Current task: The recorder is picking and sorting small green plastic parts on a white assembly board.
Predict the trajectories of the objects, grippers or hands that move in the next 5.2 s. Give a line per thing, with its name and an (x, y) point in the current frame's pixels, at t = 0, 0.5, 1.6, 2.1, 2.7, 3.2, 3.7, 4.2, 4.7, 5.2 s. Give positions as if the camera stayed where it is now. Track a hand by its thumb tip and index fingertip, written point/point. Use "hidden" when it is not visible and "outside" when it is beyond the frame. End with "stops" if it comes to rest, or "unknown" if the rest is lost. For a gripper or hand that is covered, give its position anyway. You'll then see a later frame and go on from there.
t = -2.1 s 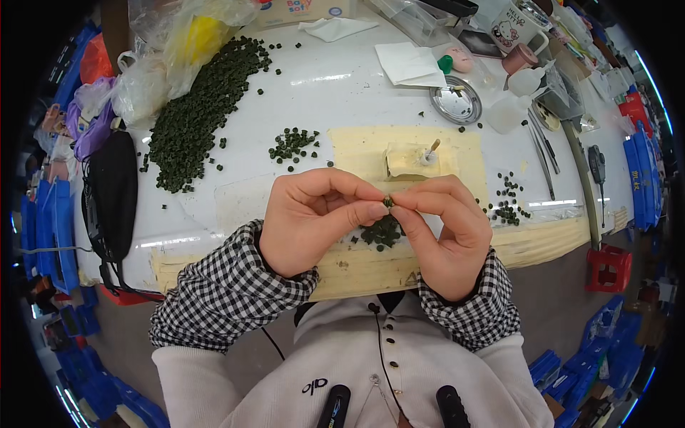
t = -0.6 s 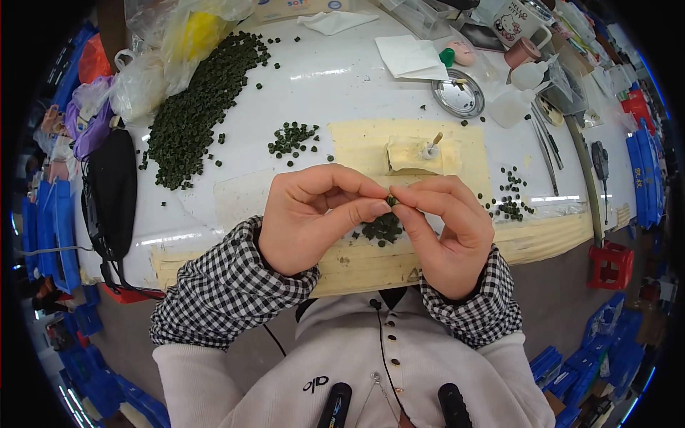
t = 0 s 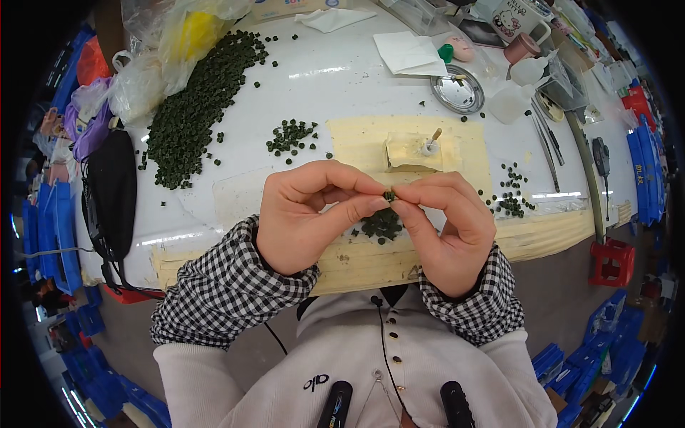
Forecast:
glue applicator needle with wooden handle: (436, 136) (436, 136) (436, 136) (436, 136) (432, 137) (433, 186) (414, 186) (444, 138) (435, 135) (435, 135)
small green plastic part: (389, 196) (389, 199) (387, 196) (384, 193) (383, 184) (384, 190) (384, 191) (383, 192) (374, 179) (377, 186)
left hand: (370, 207)/(375, 191) (363, 206)/(377, 195) (362, 203)/(373, 192) (364, 200)/(373, 187) (365, 196)/(371, 178) (365, 201)/(372, 185) unknown
right hand: (401, 206)/(399, 186) (399, 208)/(401, 191) (398, 212)/(397, 192) (396, 217)/(392, 192) (441, 139)/(444, 126) (452, 178)/(456, 163) (436, 177)/(431, 168) (454, 128)/(465, 130) (419, 200)/(407, 165) (399, 219)/(381, 185)

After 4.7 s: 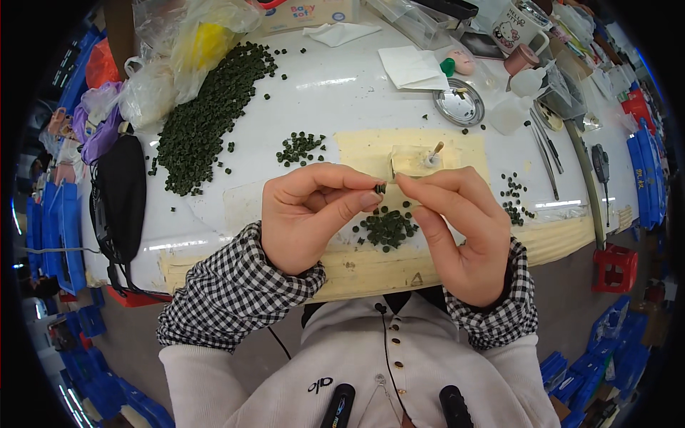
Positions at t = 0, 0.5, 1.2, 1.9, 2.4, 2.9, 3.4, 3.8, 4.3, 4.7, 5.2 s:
small green plastic part: (380, 189) (382, 196) (327, 181) hidden hidden hidden hidden hidden hidden hidden hidden
small green plastic part: hidden hidden hidden hidden hidden hidden hidden hidden (387, 203) (399, 225) (397, 223)
small green plastic cap: hidden hidden hidden hidden hidden hidden hidden hidden (450, 222) (423, 230) (416, 226)
left hand: (364, 198)/(369, 185) (368, 207)/(373, 190) (315, 182)/(325, 171) (362, 200)/(376, 189) (367, 210)/(374, 198) (316, 181)/(313, 172) (342, 211)/(343, 202) (343, 199)/(345, 187) (371, 208)/(380, 197) (386, 229)/(399, 217) (382, 224)/(393, 206)
right hand: (421, 209)/(411, 177) (403, 227)/(386, 195) (497, 206)/(498, 195) (477, 204)/(483, 200) (466, 208)/(467, 198) (464, 209)/(467, 199) (463, 210)/(465, 200) (461, 212)/(463, 199) (448, 232)/(450, 212) (424, 245)/(420, 222) (417, 239)/(416, 217)

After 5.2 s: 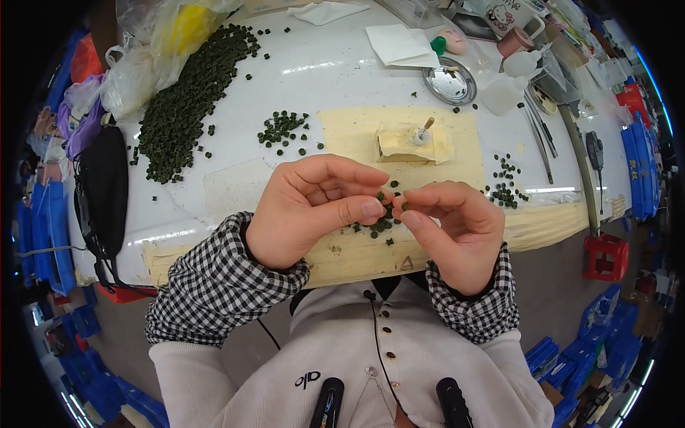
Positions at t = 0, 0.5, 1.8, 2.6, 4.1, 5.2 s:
glue applicator needle with wooden handle: (428, 124) (428, 124) (428, 124) (428, 124) (405, 181) (419, 125)
small green plastic part: (384, 203) (387, 203) (389, 206) (381, 192) (383, 192) (375, 182)
small green plastic cap: (406, 207) (395, 203) (392, 206) (384, 191) hidden hidden
left hand: (369, 205)/(380, 186) (370, 211)/(375, 194) (368, 217)/(376, 198) (362, 202)/(372, 184) (364, 203)/(370, 185) (360, 192)/(362, 178)
right hand: (406, 221)/(405, 197) (397, 213)/(395, 194) (394, 219)/(393, 196) (395, 217)/(387, 189) (428, 165)/(423, 158) (440, 144)/(445, 123)

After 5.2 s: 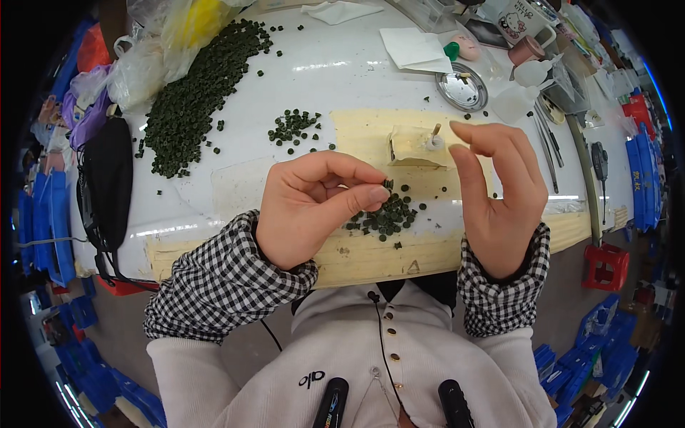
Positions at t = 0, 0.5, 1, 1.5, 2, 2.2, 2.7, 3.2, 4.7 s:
small green plastic part: hidden hidden hidden hidden hidden (361, 203) (414, 174) (415, 186) (411, 172)
small green plastic cap: hidden hidden hidden hidden hidden hidden (441, 183) (421, 187) (414, 171)
left hand: (372, 195)/(375, 181) (368, 191)/(373, 175) (372, 202)/(377, 188) (337, 166)/(345, 156) (329, 199)/(328, 187) (352, 210)/(352, 202) (402, 182)/(411, 167) (397, 189)/(404, 180) (393, 187)/(403, 165)
right hand: (454, 151)/(460, 130) (407, 214)/(391, 180) (435, 206)/(431, 174) (477, 217)/(478, 205) (483, 212)/(491, 207) (484, 215)/(489, 208) (441, 198)/(439, 175) (425, 196)/(423, 176) (422, 202)/(416, 171)

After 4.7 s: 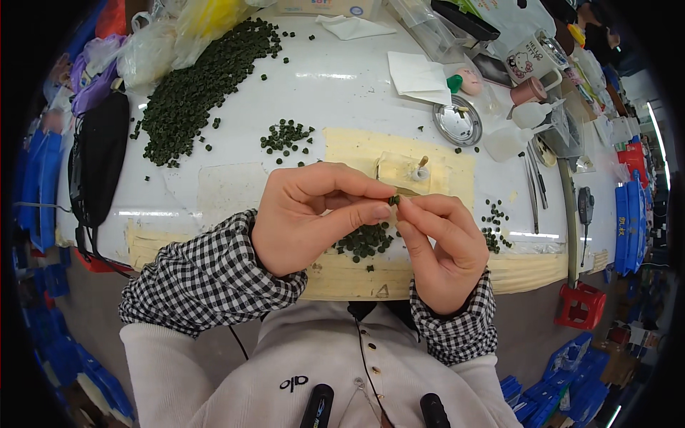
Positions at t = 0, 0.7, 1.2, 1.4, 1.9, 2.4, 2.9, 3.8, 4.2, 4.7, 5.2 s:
glue applicator needle with wooden handle: (423, 163) (423, 163) (423, 163) (423, 163) (423, 163) (423, 162) (420, 195) (420, 165) stops
left hand: (373, 213)/(386, 192) (368, 208)/(381, 196) (371, 207)/(379, 191) (367, 209)/(380, 193) (367, 205)/(375, 189) (368, 207)/(374, 190) (371, 209)/(379, 194) (371, 207)/(377, 190) (368, 204)/(374, 187) (359, 209)/(372, 196) (363, 209)/(375, 199)
right hand: (400, 229)/(398, 199) (396, 230)/(392, 202) (397, 227)/(395, 200) (397, 228)/(394, 199) (426, 209)/(432, 177) (435, 169)/(443, 160) (424, 188)/(423, 180) (437, 164)/(445, 152) (400, 225)/(397, 194) (396, 228)/(393, 198) (397, 229)/(395, 201)

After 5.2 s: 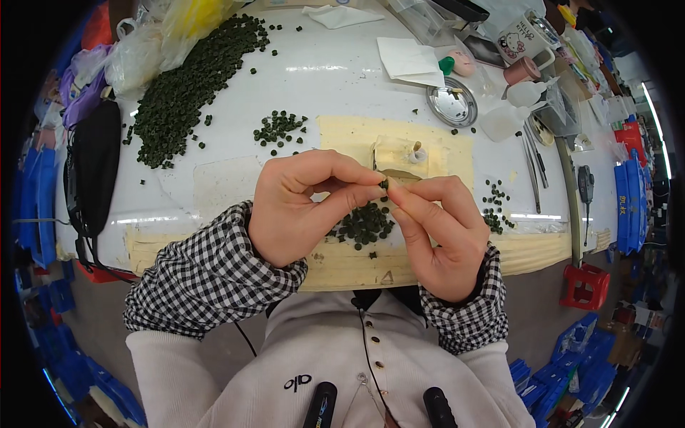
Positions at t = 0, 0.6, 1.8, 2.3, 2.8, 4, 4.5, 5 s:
small green plastic part: hidden hidden (379, 211) (379, 211) (379, 212) (375, 202) (373, 198) (372, 197)
small green plastic cap: hidden hidden (410, 214) (398, 212) (385, 208) (379, 202) hidden hidden
left hand: (362, 195)/(373, 184) (366, 224)/(377, 214) (361, 214)/(375, 204) (364, 212)/(382, 192) (361, 216)/(370, 205) (359, 207)/(371, 192) (355, 208)/(363, 194) (355, 203)/(364, 188)
right hand: (398, 214)/(394, 184) (463, 225)/(467, 214) (414, 217)/(408, 204) (399, 218)/(401, 208) (389, 211)/(395, 205) (389, 224)/(384, 200) (385, 227)/(377, 199) (385, 228)/(379, 199)

